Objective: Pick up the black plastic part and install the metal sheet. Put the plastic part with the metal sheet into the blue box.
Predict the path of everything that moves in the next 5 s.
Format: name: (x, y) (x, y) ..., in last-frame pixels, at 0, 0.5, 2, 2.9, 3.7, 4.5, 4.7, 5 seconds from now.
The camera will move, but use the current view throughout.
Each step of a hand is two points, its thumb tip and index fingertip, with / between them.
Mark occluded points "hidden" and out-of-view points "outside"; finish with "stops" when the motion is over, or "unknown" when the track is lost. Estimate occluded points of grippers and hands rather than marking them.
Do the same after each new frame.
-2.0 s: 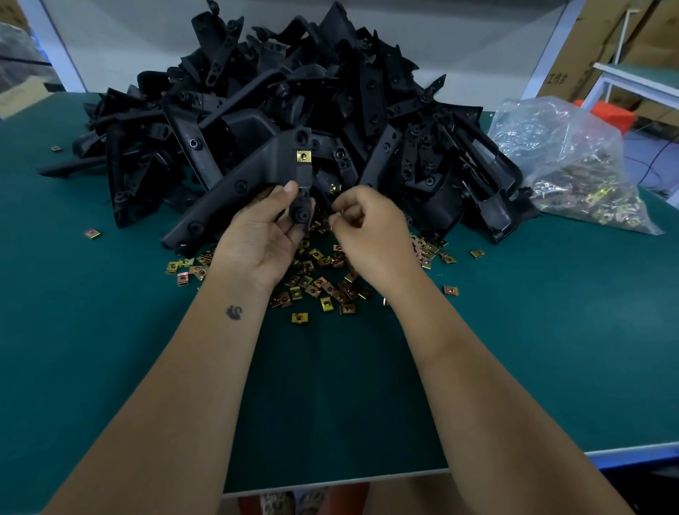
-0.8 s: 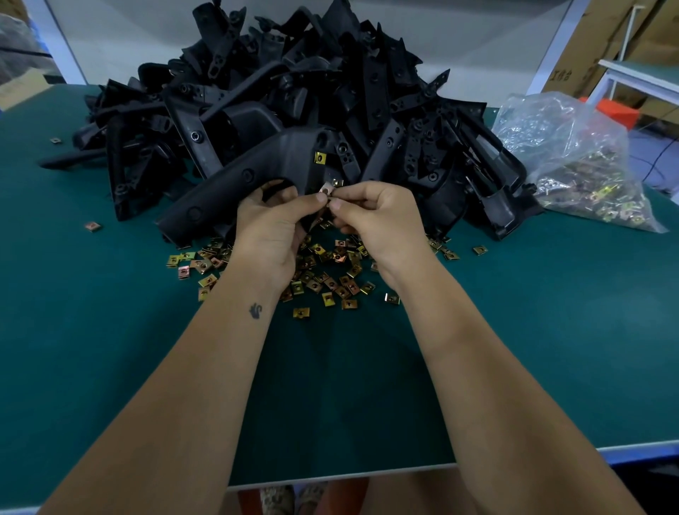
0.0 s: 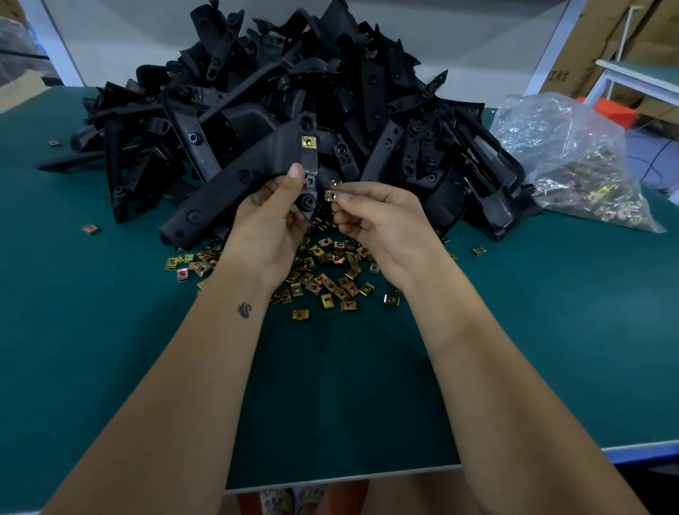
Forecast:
black plastic part: (253, 172) (266, 171) (279, 171) (300, 160) (351, 158) outside outside outside
small brass metal clip: (331, 195) (335, 188) (342, 190) (354, 183) (409, 171) hidden hidden hidden
left hand: (302, 170)/(304, 174) (310, 176)/(319, 174) (323, 182)/(327, 184) (299, 166)/(323, 175) (309, 178)/(316, 178) outside outside outside
right hand: (337, 202)/(332, 193) (341, 195)/(334, 188) (344, 192)/(341, 192) (332, 178)/(347, 214) (392, 160)/(401, 202) outside outside outside

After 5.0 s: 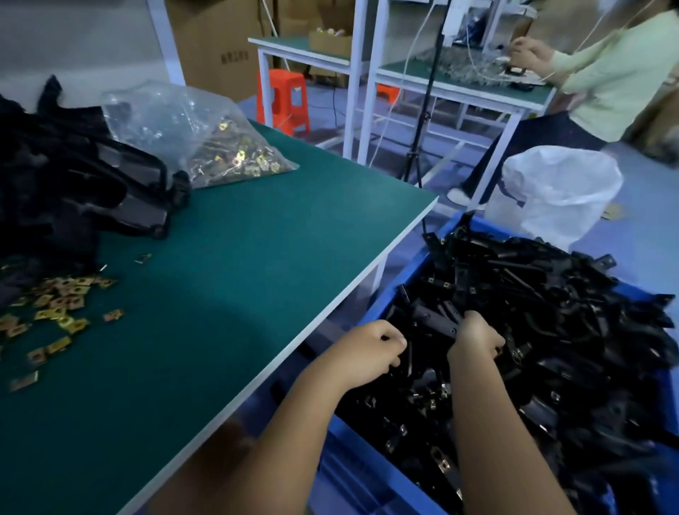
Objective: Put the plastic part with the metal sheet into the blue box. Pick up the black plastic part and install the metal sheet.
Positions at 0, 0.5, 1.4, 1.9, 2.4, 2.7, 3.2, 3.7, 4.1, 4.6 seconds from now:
left hand: (403, 334)/(411, 342) (235, 259)/(236, 273) outside outside outside outside outside outside outside outside
right hand: (467, 314)/(485, 333) (261, 158)/(267, 140) outside outside outside outside outside outside outside outside

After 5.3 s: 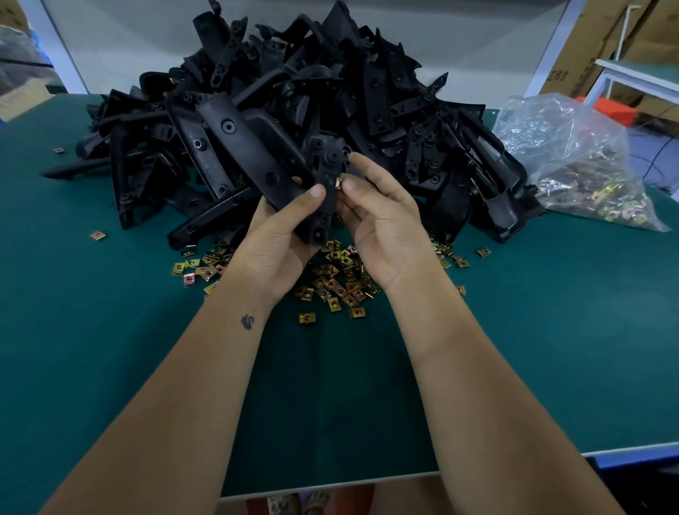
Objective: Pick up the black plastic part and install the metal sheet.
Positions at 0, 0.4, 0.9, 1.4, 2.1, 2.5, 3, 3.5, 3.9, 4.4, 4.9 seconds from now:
black plastic part: (272, 178) (275, 176) (237, 172) (222, 175) (247, 174) (259, 175) (264, 175) (267, 174) (258, 175) (264, 173) (266, 173)
small brass metal clip: (339, 184) (335, 186) (298, 159) (271, 147) (299, 156) (311, 157) (317, 160) (319, 160) (309, 156) (317, 153) (320, 152)
small brass metal clip: hidden hidden hidden hidden (327, 209) (338, 188) (336, 188) (333, 195) (325, 194) (329, 192) (323, 188)
left hand: (321, 189)/(313, 173) (331, 200)/(318, 175) (291, 178)/(291, 167) (273, 176)/(271, 176) (297, 191)/(284, 179) (308, 198)/(297, 180) (310, 197)/(301, 182) (311, 199)/(303, 182) (305, 194)/(298, 176) (310, 192)/(306, 174) (314, 191)/(307, 169)
right hand: (341, 187)/(344, 159) (338, 189)/(339, 167) (326, 200)/(315, 200) (312, 245)/(303, 241) (330, 219)/(323, 206) (342, 196)/(337, 182) (341, 191)/(336, 185) (333, 194)/(331, 192) (328, 194)/(325, 194) (332, 190)/(331, 194) (328, 186)/(321, 190)

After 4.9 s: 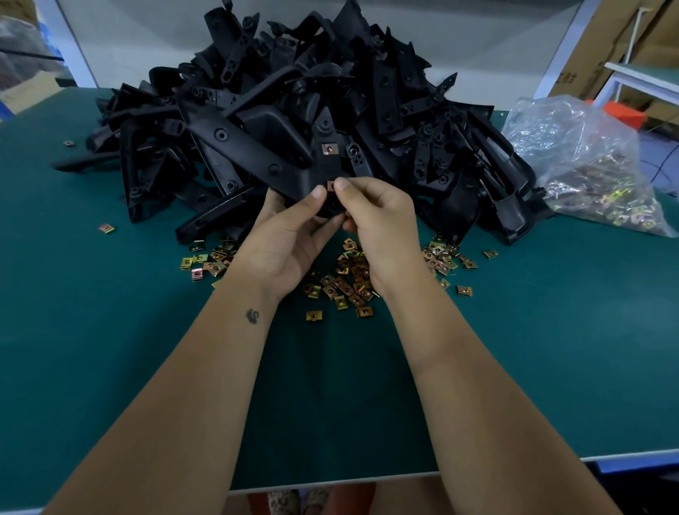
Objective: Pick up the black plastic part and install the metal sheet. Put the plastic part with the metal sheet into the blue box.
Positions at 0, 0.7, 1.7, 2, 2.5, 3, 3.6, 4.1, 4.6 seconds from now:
black plastic part: (276, 170) (277, 172) (342, 189) (582, 220) outside hidden hidden hidden hidden
black plastic part: (505, 207) (505, 207) (505, 207) (505, 207) (505, 207) (505, 207) (505, 207) (493, 186) (370, 123)
small brass metal clip: (330, 150) (334, 151) (401, 155) outside outside hidden hidden hidden hidden
small brass metal clip: (332, 186) (341, 190) (417, 196) outside hidden hidden hidden hidden hidden
left hand: (324, 189)/(316, 167) (329, 196)/(322, 165) (327, 186)/(330, 190) (560, 218)/(570, 206) outside outside (422, 218)/(451, 224) (346, 222)/(370, 220) (339, 168)/(361, 163)
right hand: (338, 184)/(331, 188) (326, 186)/(338, 214) (390, 199)/(398, 219) (648, 239)/(654, 249) outside outside (486, 205)/(513, 182) (485, 192)/(504, 180) (417, 183)/(416, 176)

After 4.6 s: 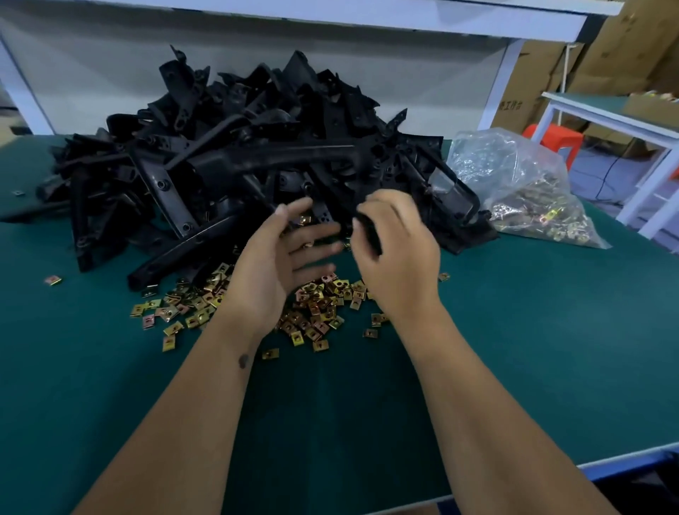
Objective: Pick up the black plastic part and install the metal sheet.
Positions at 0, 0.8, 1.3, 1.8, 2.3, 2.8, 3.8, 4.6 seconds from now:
black plastic part: (313, 165) (257, 217) (284, 214) (211, 213) (186, 206) (186, 210) (229, 198) (256, 204)
small brass metal clip: hidden hidden hidden hidden hidden hidden (307, 239) (336, 203)
left hand: (287, 207)/(310, 200) (296, 234)/(315, 222) (342, 256)/(330, 225) (256, 215)/(261, 189) (233, 211)/(226, 203) (233, 221)/(231, 209) (277, 206)/(269, 205) (302, 224)/(303, 210)
right hand: (362, 217)/(361, 211) (307, 244)/(326, 194) (350, 228)/(348, 215) (451, 238)/(438, 228) (337, 306)/(383, 264) (266, 294)/(293, 241) (310, 244)/(314, 232) (338, 213)/(338, 201)

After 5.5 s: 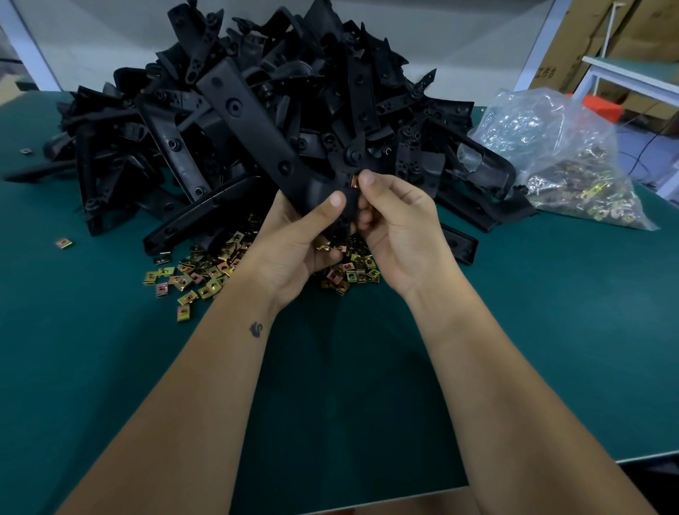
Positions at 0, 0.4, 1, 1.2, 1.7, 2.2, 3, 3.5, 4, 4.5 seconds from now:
black plastic part: (286, 168) (285, 164) (224, 161) (236, 160) (257, 162) (264, 163) (276, 163) (278, 160) (285, 174) (625, 260)
small brass metal clip: (355, 182) (350, 177) (287, 146) (300, 149) (322, 154) (327, 157) (342, 155) (341, 142) (353, 149) outside
small brass metal clip: hidden hidden hidden (326, 215) (342, 191) (340, 194) (343, 197) (345, 180) (366, 191) outside
left hand: (345, 189)/(335, 174) (338, 189)/(333, 175) (282, 170)/(278, 169) (297, 181)/(287, 177) (317, 198)/(308, 175) (316, 195)/(310, 177) (338, 197)/(330, 171) (315, 181)/(327, 172) (322, 184)/(327, 178) (578, 228)/(537, 202)
right hand: (357, 179)/(356, 184) (361, 169)/(341, 189) (318, 249)/(320, 245) (325, 219)/(324, 219) (346, 196)/(342, 183) (344, 200)/(338, 187) (345, 197)/(350, 164) (354, 181)/(335, 178) (344, 196)/(346, 210) (650, 283)/outside

